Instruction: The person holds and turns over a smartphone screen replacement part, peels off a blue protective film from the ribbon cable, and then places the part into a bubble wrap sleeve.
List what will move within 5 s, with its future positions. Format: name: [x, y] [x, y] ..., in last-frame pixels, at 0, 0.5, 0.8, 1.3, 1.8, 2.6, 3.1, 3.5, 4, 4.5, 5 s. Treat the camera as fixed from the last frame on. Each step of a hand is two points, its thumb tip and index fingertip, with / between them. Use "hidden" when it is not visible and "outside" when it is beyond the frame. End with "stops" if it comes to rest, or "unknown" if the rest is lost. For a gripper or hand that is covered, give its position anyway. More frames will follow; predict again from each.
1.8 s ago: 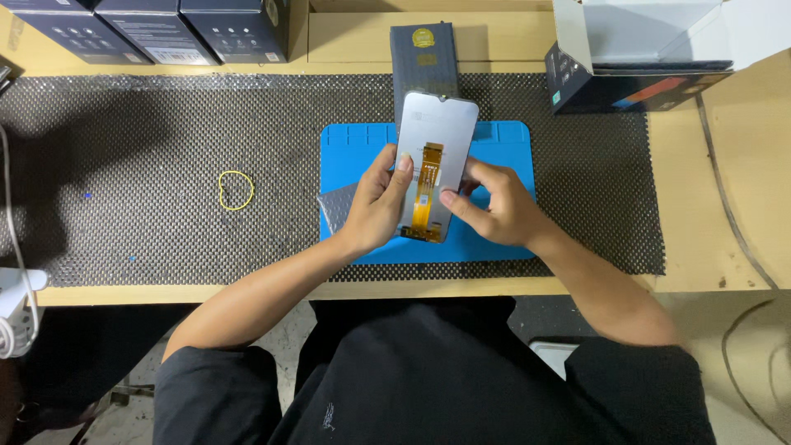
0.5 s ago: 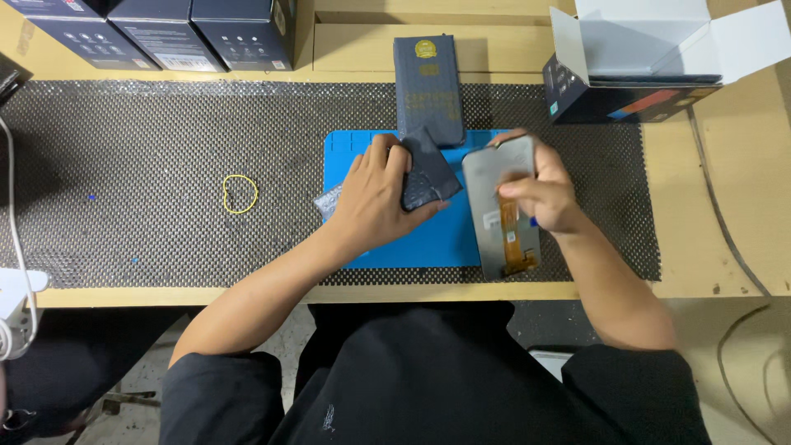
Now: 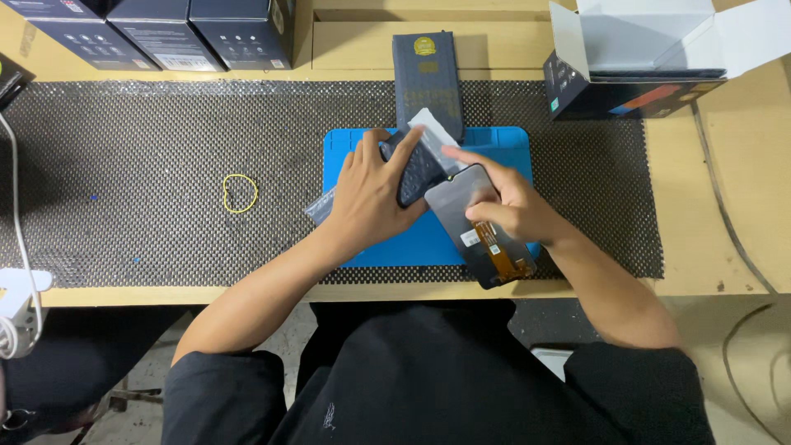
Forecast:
phone screen with orange ribbon cable: [480, 226] [510, 137] [499, 138] [487, 139] [445, 143] hidden hidden hidden hidden hidden hidden
dark bubble wrap sleeve: [398, 176] [414, 196] [410, 182] [413, 181] [398, 173] [433, 212] [429, 215] [437, 216] [431, 219] [443, 166] [495, 167]
left hand: [427, 201]/[419, 129] [436, 216]/[431, 144] [445, 205]/[416, 129] [452, 216]/[421, 135] [438, 191]/[407, 122] [413, 172]/[425, 123] [404, 158]/[414, 150] [395, 160]/[415, 160] [420, 168]/[401, 160] [430, 190]/[439, 170] [452, 242]/[460, 162]
right hand: [473, 221]/[446, 156] [525, 128]/[577, 94] [511, 134]/[569, 106] [527, 124]/[563, 102] [468, 162]/[477, 129] [479, 138]/[469, 137] [491, 162]/[467, 155] [463, 161]/[463, 165] [455, 169]/[451, 173] [484, 145]/[481, 112] [496, 165]/[467, 180]

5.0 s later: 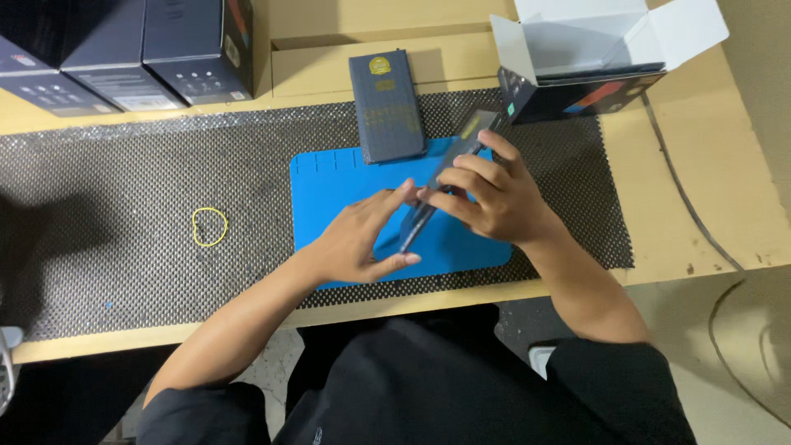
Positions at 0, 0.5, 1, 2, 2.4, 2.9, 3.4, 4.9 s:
dark bubble wrap sleeve: [447, 179] [617, 37] [570, 52] hidden hidden hidden hidden hidden
dark bubble wrap sleeve with gold seal: [387, 105] [387, 105] [387, 105] [387, 105] [398, 97] [397, 242] [380, 209] [382, 213]
left hand: [415, 256]/[412, 179] [412, 217]/[415, 176] [414, 222]/[417, 191] [410, 220]/[408, 205] [390, 190]/[373, 151] [409, 291]/[347, 156] [418, 243]/[384, 164] [389, 239]/[403, 173]
right hand: [448, 177]/[423, 194] [678, 54]/[660, 27] [583, 56]/[586, 44] [414, 145]/[427, 129] [454, 130]/[454, 117] [397, 241]/[399, 227] [431, 184]/[404, 174] [429, 186]/[403, 173]

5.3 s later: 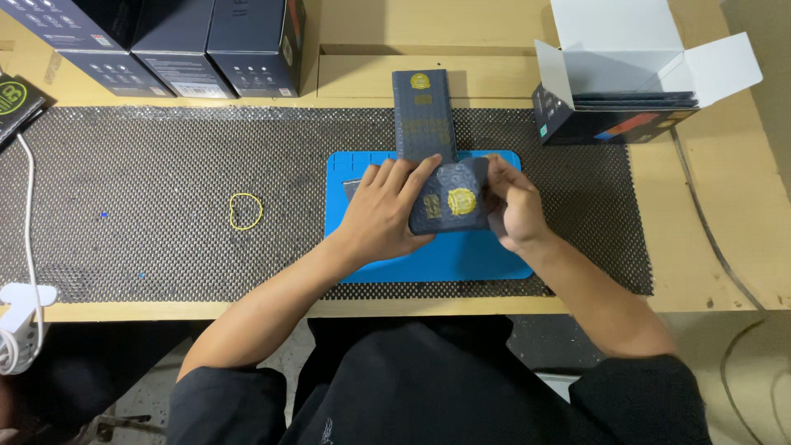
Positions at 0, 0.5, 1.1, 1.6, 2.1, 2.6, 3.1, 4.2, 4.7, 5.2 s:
dark bubble wrap sleeve with gold seal: [423, 198] [419, 190] [415, 181] [427, 196] [421, 205] [429, 196] [412, 174] [360, 139] stops
phone screen with orange ribbon cable: hidden hidden hidden hidden hidden hidden [556, 121] [468, 171] [417, 160] [464, 195]
clear film strip with blue tab: hidden hidden hidden hidden hidden hidden [545, 152] [471, 202] [398, 184] [473, 224]
left hand: [428, 230]/[439, 156] [421, 223]/[428, 148] [437, 228]/[407, 137] [428, 232]/[430, 156] [413, 228]/[438, 167] [431, 229]/[435, 157] [433, 227]/[402, 140] [397, 159]/[409, 183] [372, 133]/[383, 144] [443, 226]/[449, 203]
right hand: [494, 161]/[474, 177] [498, 154]/[493, 160] [495, 158]/[483, 157] [478, 186]/[470, 194] [464, 214]/[466, 208] [470, 195]/[476, 199] [632, 96]/[613, 102] [540, 136]/[525, 152] [465, 175]/[461, 163] [487, 155]/[499, 128]

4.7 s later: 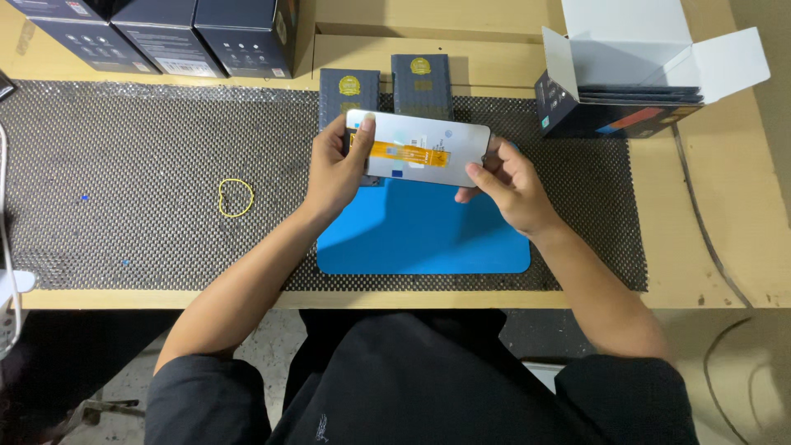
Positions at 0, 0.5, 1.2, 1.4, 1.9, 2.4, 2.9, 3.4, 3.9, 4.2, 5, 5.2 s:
phone screen with orange ribbon cable: [418, 148] [465, 186] [433, 141] [435, 142] [439, 147] [440, 148] [452, 177] [412, 129] [393, 120] [410, 131] [456, 113] [456, 114]
clear film strip with blue tab: [397, 173] [473, 216] [459, 178] [454, 164] [452, 168] [451, 170] [436, 185] [367, 140] [351, 134] [366, 148] [467, 142] [468, 138]
left hand: [372, 118]/[383, 131] [443, 218]/[450, 194] [438, 189]/[428, 155] [439, 191]/[429, 157] [436, 194]/[428, 164] [434, 195]/[430, 165] [435, 209]/[439, 174] [388, 153]/[390, 131] [370, 140]/[370, 119] [393, 154]/[390, 132] [444, 200]/[444, 184] [450, 196]/[446, 210]
right hand: [467, 165]/[462, 153] [491, 145]/[503, 117] [448, 181]/[446, 159] [449, 179]/[454, 150] [453, 176]/[459, 166] [453, 174]/[455, 173] [440, 198]/[443, 196] [431, 203]/[428, 169] [427, 227]/[424, 214] [449, 185]/[449, 170] [460, 173]/[449, 156] [463, 170]/[451, 154]

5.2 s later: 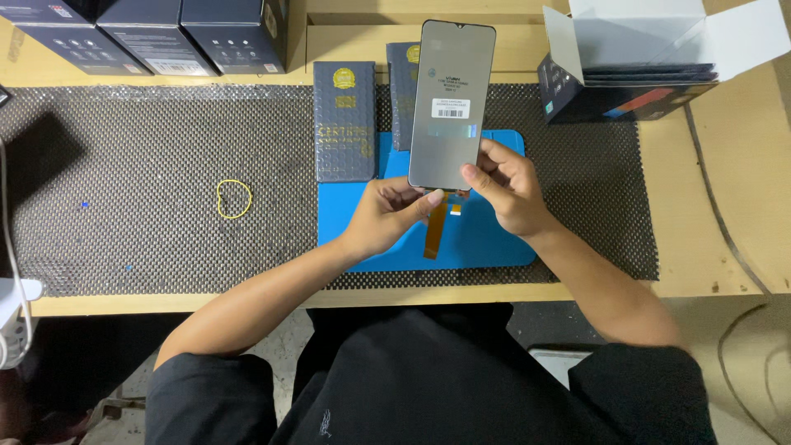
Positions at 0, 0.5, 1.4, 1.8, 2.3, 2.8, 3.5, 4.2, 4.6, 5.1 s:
phone screen with orange ribbon cable: [451, 106] [447, 111] [431, 125] [438, 117] [435, 121] [438, 122] [434, 126] [465, 105] [540, 64] [507, 79]
clear film strip with blue tab: [465, 131] [464, 129] [448, 136] [450, 134] [446, 137] [449, 136] [445, 140] [476, 120] [549, 82] [515, 94]
left hand: [448, 192]/[445, 206] [426, 195]/[443, 198] [443, 198]/[440, 190] [452, 196]/[448, 190] [449, 207]/[449, 191] [455, 201]/[452, 201] [448, 202]/[442, 208] [434, 198]/[459, 187] [448, 218]/[457, 185] [456, 242]/[471, 234]
right hand: [461, 165]/[448, 147] [464, 161]/[449, 138] [448, 172]/[440, 147] [448, 174]/[442, 146] [443, 175]/[436, 153] [445, 173]/[437, 161] [440, 178]/[434, 163] [469, 158]/[465, 141] [532, 120]/[533, 106] [503, 131]/[502, 118]

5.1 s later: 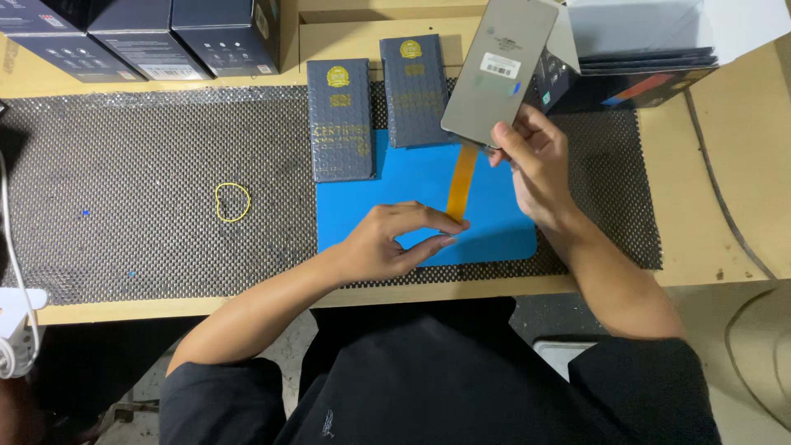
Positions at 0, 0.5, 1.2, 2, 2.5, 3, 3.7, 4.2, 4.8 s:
phone screen with orange ribbon cable: [499, 72] [465, 95] [510, 68] [444, 107] [431, 123] [416, 137] [415, 137] [443, 112] [436, 117]
clear film strip with blue tab: [509, 87] [476, 112] [521, 84] [456, 132] [451, 135] [436, 144] [434, 144] [454, 133] [449, 136]
left hand: [453, 239]/[467, 230] [445, 213]/[454, 206] [440, 243]/[449, 244] [440, 203]/[448, 221] [420, 200]/[420, 236] [449, 204]/[442, 226] [445, 206]/[449, 201] [443, 211]/[444, 198] [442, 208]/[447, 204]
right hand: [498, 124]/[497, 111] [472, 150]/[468, 131] [509, 122]/[506, 106] [454, 172]/[448, 154] [456, 168]/[440, 150] [446, 182]/[429, 169] [438, 182]/[424, 174] [446, 174]/[442, 158] [442, 175]/[436, 161]

